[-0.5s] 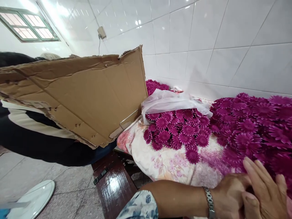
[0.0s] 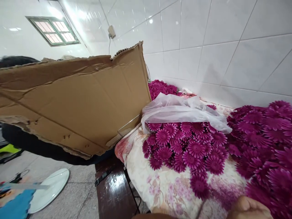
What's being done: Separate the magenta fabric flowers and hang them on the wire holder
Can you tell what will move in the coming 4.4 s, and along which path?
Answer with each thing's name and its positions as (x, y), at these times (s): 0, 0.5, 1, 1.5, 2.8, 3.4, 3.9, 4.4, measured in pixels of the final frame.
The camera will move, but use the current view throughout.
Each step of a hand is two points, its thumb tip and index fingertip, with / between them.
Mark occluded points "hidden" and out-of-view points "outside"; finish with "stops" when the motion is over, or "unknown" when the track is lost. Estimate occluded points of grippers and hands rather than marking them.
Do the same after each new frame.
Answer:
left hand: (276, 218)/(274, 216) outside outside outside outside (270, 211)/outside (266, 209)/outside unknown

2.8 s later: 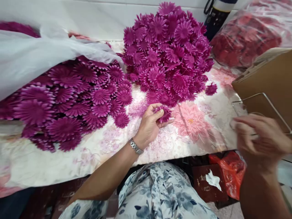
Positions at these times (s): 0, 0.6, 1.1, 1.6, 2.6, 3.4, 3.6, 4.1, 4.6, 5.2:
stack of magenta fabric flowers: (163, 114) (159, 112) hidden hidden (164, 114) (167, 116) (167, 116) (167, 117) (161, 117) (151, 118)
left hand: (165, 110)/(162, 106) (147, 101)/(160, 100) (144, 102)/(158, 94) unknown
right hand: (237, 127)/(232, 116) (162, 113)/(156, 104) (139, 106)/(134, 92) (143, 108)/(135, 91) (165, 116)/(162, 109) (168, 116)/(170, 116) (174, 114)/(170, 116) (173, 114)/(171, 117) (173, 114)/(171, 118) (169, 119)/(167, 122)

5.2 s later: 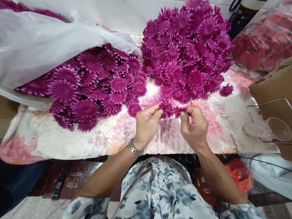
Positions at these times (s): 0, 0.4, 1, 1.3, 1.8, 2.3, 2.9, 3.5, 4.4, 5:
stack of magenta fabric flowers: (166, 109) (162, 106) (166, 116) (166, 120) (168, 116) (164, 111) (166, 118) (156, 112) (162, 116) (168, 119)
magenta fabric flower: (180, 111) (190, 110) hidden hidden hidden hidden hidden hidden hidden hidden
magenta fabric flower: hidden hidden hidden hidden hidden (185, 112) (181, 111) (177, 110) hidden hidden
left hand: (165, 110)/(165, 103) (157, 106)/(156, 97) (167, 121)/(168, 110) (168, 124)/(169, 113) (169, 119)/(168, 114) (161, 110)/(158, 110) (168, 120)/(167, 115) (160, 112)/(156, 113) (164, 115)/(161, 114) (168, 118)/(167, 116)
right hand: (184, 112)/(182, 114) (194, 110)/(191, 109) (168, 118)/(171, 119) (169, 120)/(170, 121) (173, 118)/(174, 121) (187, 115)/(187, 115) (167, 118)/(171, 119) (191, 111)/(191, 113) (184, 108)/(182, 109) (176, 114)/(175, 116)

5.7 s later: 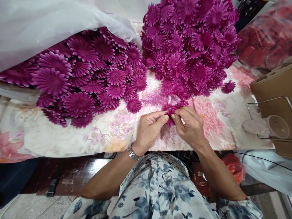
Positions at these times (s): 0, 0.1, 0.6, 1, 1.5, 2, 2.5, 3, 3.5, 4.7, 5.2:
stack of magenta fabric flowers: (170, 115) (170, 115) (169, 113) (170, 116) (169, 116) (169, 117) (168, 116) (166, 113) (164, 115) (162, 115) (170, 108)
left hand: (171, 116)/(171, 114) (171, 116)/(171, 113) (171, 113)/(170, 112) (169, 116)/(169, 113) (170, 116)/(171, 113) (169, 118)/(169, 113) (169, 117)/(167, 106) (169, 116)/(164, 112) (166, 117)/(168, 110) (165, 115)/(165, 115) (172, 105)/(173, 105)
right hand: (174, 115)/(172, 118) (174, 115)/(172, 119) (176, 112)/(179, 111) (178, 113)/(176, 116) (170, 117)/(173, 119) (172, 117)/(171, 119) (172, 116)/(173, 116) (171, 114)/(171, 110) (166, 115)/(168, 116) (185, 106)/(181, 105) (175, 102)/(173, 105)

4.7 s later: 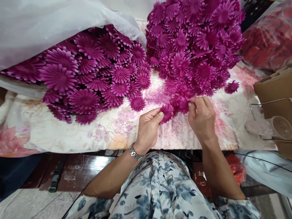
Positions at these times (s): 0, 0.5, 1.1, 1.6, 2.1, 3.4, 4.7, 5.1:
stack of magenta fabric flowers: (166, 113) (173, 106) (169, 104) (170, 101) (170, 104) (167, 97) (171, 105) (173, 105)
left hand: (169, 112)/(169, 114) (176, 103)/(176, 103) (171, 98)/(168, 105) (168, 100)/(166, 108) (169, 102)/(170, 108) (166, 95)/(164, 105) (170, 102)/(171, 107) (174, 103)/(174, 105)
right hand: (188, 105)/(185, 103) (178, 101)/(177, 103) (171, 102)/(174, 97) (187, 94)/(184, 94) (171, 101)/(173, 102) (192, 94)/(195, 88) (172, 103)/(176, 105) (175, 102)/(175, 106)

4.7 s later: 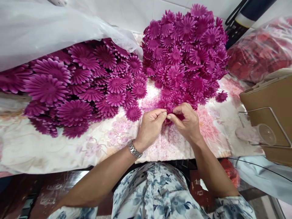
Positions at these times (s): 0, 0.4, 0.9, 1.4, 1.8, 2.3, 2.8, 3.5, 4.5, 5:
stack of magenta fabric flowers: (169, 116) (171, 116) (171, 114) (168, 113) (170, 113) (175, 114) (173, 117) (178, 116) (179, 122) (176, 116)
left hand: (168, 113)/(169, 118) (172, 114)/(171, 116) (169, 115)/(168, 115) (170, 112)/(166, 115) (175, 117)/(169, 119) (172, 119)/(171, 119) (170, 119)/(172, 118) (177, 120)/(175, 119) (178, 122)/(171, 125) (171, 118)/(171, 120)
right hand: (170, 114)/(174, 115) (173, 113)/(172, 117) (181, 111)/(179, 115) (183, 109)/(185, 103) (174, 115)/(175, 113) (174, 118)/(178, 109) (175, 118)/(175, 115) (180, 115)/(184, 125) (198, 107)/(193, 113) (186, 114)/(182, 108)

